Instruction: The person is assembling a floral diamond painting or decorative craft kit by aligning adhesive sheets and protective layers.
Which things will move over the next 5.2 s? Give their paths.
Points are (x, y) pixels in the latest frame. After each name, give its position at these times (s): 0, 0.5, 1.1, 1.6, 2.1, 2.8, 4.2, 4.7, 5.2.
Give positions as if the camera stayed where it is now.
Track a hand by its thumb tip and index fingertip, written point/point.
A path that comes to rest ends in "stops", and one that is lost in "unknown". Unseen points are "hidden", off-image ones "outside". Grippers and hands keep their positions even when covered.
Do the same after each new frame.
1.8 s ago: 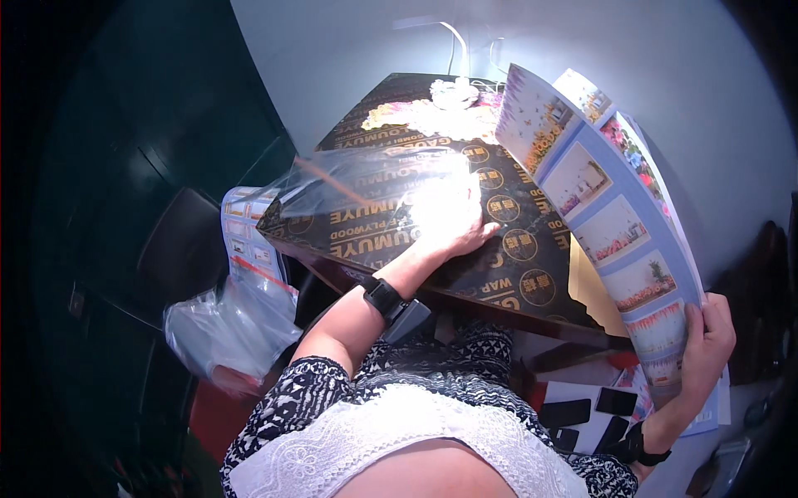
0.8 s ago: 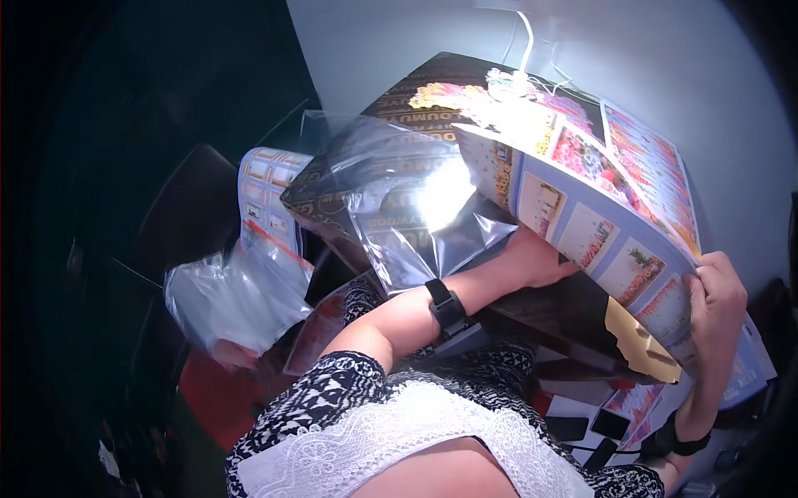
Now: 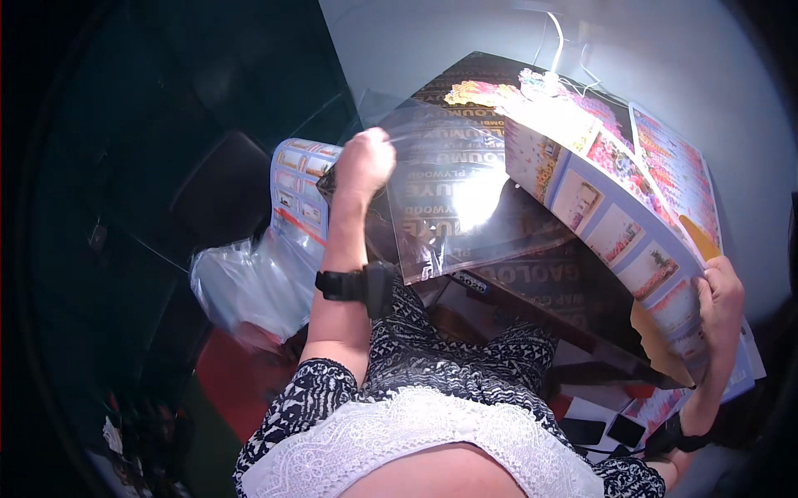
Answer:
clear plastic sleeve with red adhesive strip: (455, 193) (439, 189) (458, 209) (459, 202) (464, 176) (512, 182) (533, 179) (523, 172) (517, 171)
floral sticker sheets with printed backing card: (611, 224) (617, 209) (625, 220) (627, 214) (629, 195) (647, 217) (677, 230) (676, 227) (682, 230)
left hand: (385, 143)/(383, 142) (348, 146)/(328, 160) (330, 104)/(340, 116) (350, 66)/(371, 60) (460, 158)/(438, 129) (533, 210)/(539, 190) (586, 227)/(572, 210) (562, 208)/(560, 205) (581, 211)/(555, 210)
right hand: (702, 279)/(706, 281) (710, 276)/(713, 276) (714, 278)/(719, 277) (714, 276)/(718, 273) (708, 255)/(710, 253) (716, 288)/(717, 288) (734, 315)/(735, 314) stops

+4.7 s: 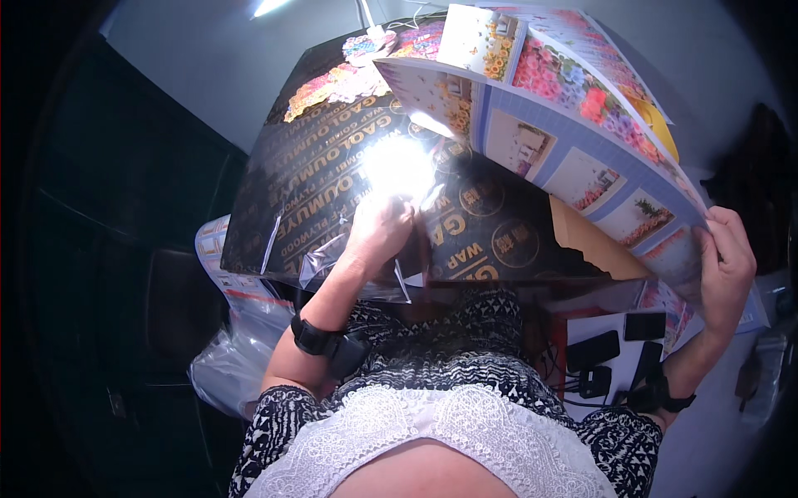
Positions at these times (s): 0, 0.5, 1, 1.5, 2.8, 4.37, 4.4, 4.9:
clear plastic sleeve with red adhesive strip: (343, 199) (341, 199) (305, 177) (370, 170) (339, 169) (264, 208) (263, 209) (282, 207)
floral sticker sheets with printed backing card: (567, 149) (576, 153) (598, 131) (617, 128) (620, 199) (495, 193) (493, 192) (537, 176)
left hand: (408, 208)/(408, 204) (437, 195)/(410, 210) (366, 124)/(365, 132) (477, 152)/(477, 134) (427, 88)/(422, 83) (383, 188)/(361, 142) (382, 187)/(360, 141) (376, 162)/(361, 118)
right hand: (706, 229)/(707, 227) (709, 238)/(712, 234) (732, 236)/(739, 234) (744, 240)/(748, 237) (732, 280)/(741, 281) (628, 254)/(636, 252) (632, 253)/(641, 251) (691, 252)/(699, 246)

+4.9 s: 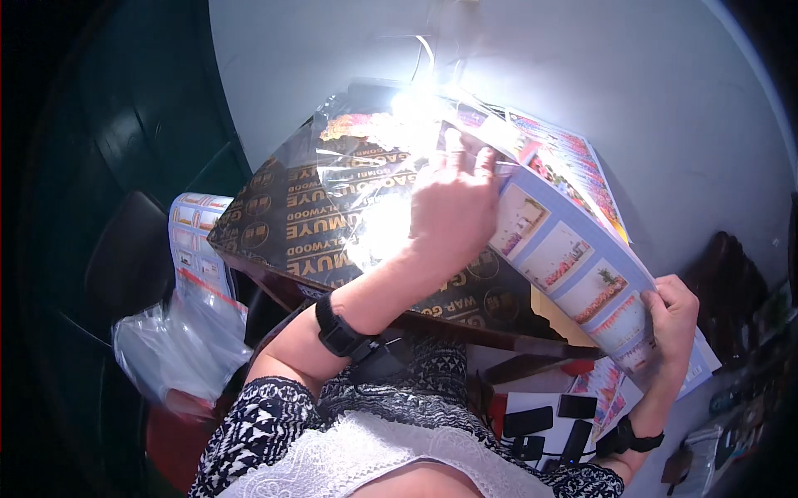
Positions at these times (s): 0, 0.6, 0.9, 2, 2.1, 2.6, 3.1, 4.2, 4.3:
clear plastic sleeve with red adhesive strip: (380, 181) (407, 194) (435, 189) (389, 207) (383, 209) (362, 201) (366, 207) (344, 210) (342, 213)
floral sticker sheets with printed backing card: (555, 237) (593, 276) (592, 262) (493, 235) (474, 228) (463, 232) (450, 228) (407, 218) (403, 221)
left hand: (482, 183)/(483, 150) (577, 184)/(569, 158) (561, 119)/(544, 125) (547, 228)/(549, 198) (539, 232)/(545, 202) (512, 219)/(511, 180) (543, 210)/(542, 182) (509, 186)/(512, 174) (502, 189)/(505, 183)
right hand: (648, 297)/(654, 293) (671, 342)/(669, 335) (665, 318)/(661, 313) (577, 279)/(584, 280) (558, 270)/(569, 268) (544, 255)/(552, 259) (531, 275)/(537, 272) (484, 264)/(488, 247) (492, 280)/(496, 255)

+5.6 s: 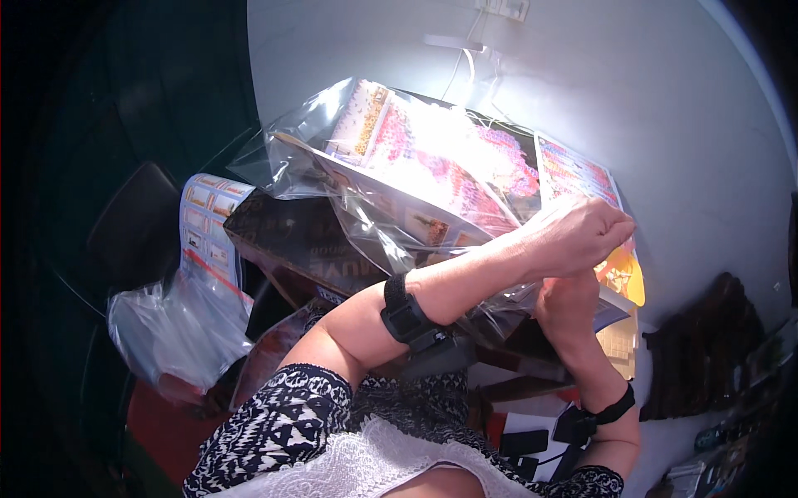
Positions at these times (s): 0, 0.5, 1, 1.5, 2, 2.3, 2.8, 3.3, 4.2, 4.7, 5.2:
clear plastic sleeve with red adhesive strip: (405, 193) (404, 160) (411, 200) (414, 205) (412, 200) (409, 203) (389, 206) (385, 220) (479, 303) (453, 280) (432, 265)
floral sticker sheets with printed backing card: (436, 193) (428, 165) (417, 200) (423, 212) (416, 206) (412, 210) (393, 212) (391, 226) (492, 311) (470, 285) (455, 270)
left hand: (630, 230)/(619, 231) (591, 191)/(590, 191) (406, 154)/(412, 145) (298, 171)/(283, 174) (317, 182)/(320, 176) (310, 190)/(313, 178) (300, 193)/(303, 184) (276, 161)/(283, 173) (304, 277)/(305, 299) (280, 249)/(274, 241) (229, 206)/(245, 220)
right hand: (540, 275)/(543, 262) (489, 221)/(507, 185) (471, 263)/(477, 201) (562, 232)/(559, 229) (556, 232)/(559, 238) (512, 241)/(502, 222) (498, 215)/(502, 191) (548, 294)/(553, 289) (617, 299)/(609, 299) (610, 306)/(599, 298) (612, 307)/(607, 298)

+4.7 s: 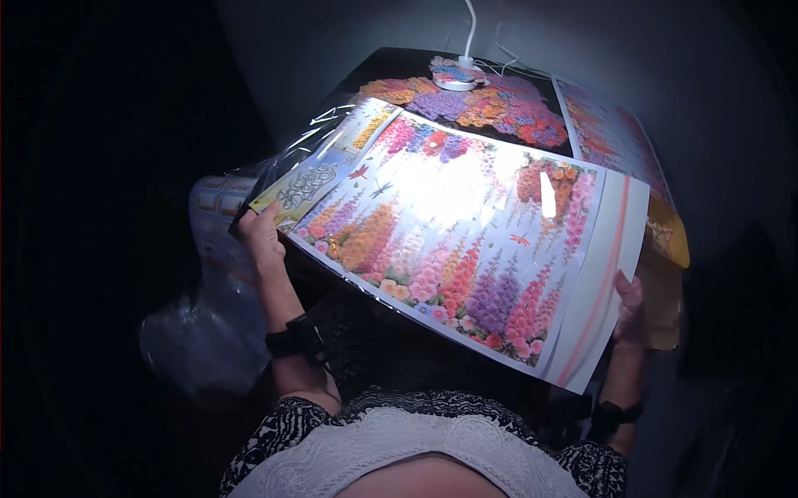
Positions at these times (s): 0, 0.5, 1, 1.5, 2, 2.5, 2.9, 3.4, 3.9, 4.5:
clear plastic sleeve with red adhesive strip: (430, 224) (406, 206) (383, 195) (383, 193) (404, 188) (406, 184) (412, 194) (432, 179) (421, 193) (440, 212)
floral sticker sheets with printed backing card: (449, 230) (429, 212) (445, 226) (446, 226) (456, 223) (448, 222) (448, 226) (441, 185) (431, 199) (451, 218)
left hand: (276, 200)/(272, 193) (232, 165)/(250, 178) (250, 152)/(256, 169) (245, 160)/(253, 164) (282, 143)/(276, 156) (291, 137)/(288, 145) (293, 142)/(288, 144) (311, 115)/(306, 120) (515, 257)/(506, 231) (550, 285)/(522, 248)
right hand: (621, 270)/(611, 260) (624, 272)/(620, 262) (617, 275)/(623, 257) (617, 279)/(616, 267) (626, 286)/(634, 271) (625, 276)/(636, 258) (627, 285)/(630, 275) (623, 231)/(602, 223) (570, 276)/(555, 275) (560, 300)/(547, 294)

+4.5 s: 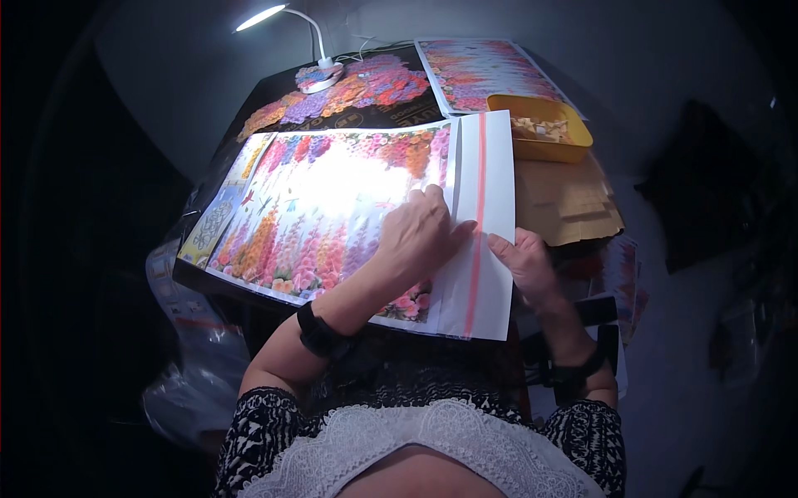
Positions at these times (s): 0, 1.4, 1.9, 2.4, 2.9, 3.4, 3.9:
clear plastic sleeve with red adhesive strip: (337, 218) (315, 244) (294, 250) (291, 250) (313, 243) (285, 225) (306, 225)
floral sticker sheets with printed backing card: (349, 218) (327, 243) (307, 247) (305, 246) (319, 244) (294, 226) (315, 223)
left hand: (473, 226)/(429, 208) (428, 241)/(419, 237) (439, 252)/(425, 207) (457, 250)/(443, 210) (212, 214)/(215, 216) (180, 267)/(193, 279) (182, 274)/(190, 285)
right hand: (490, 234)/(477, 236) (476, 282)/(462, 282) (459, 288)/(445, 288) (450, 290)/(450, 255) (474, 260)/(471, 271) (477, 214)/(479, 214) (504, 202)/(499, 208)

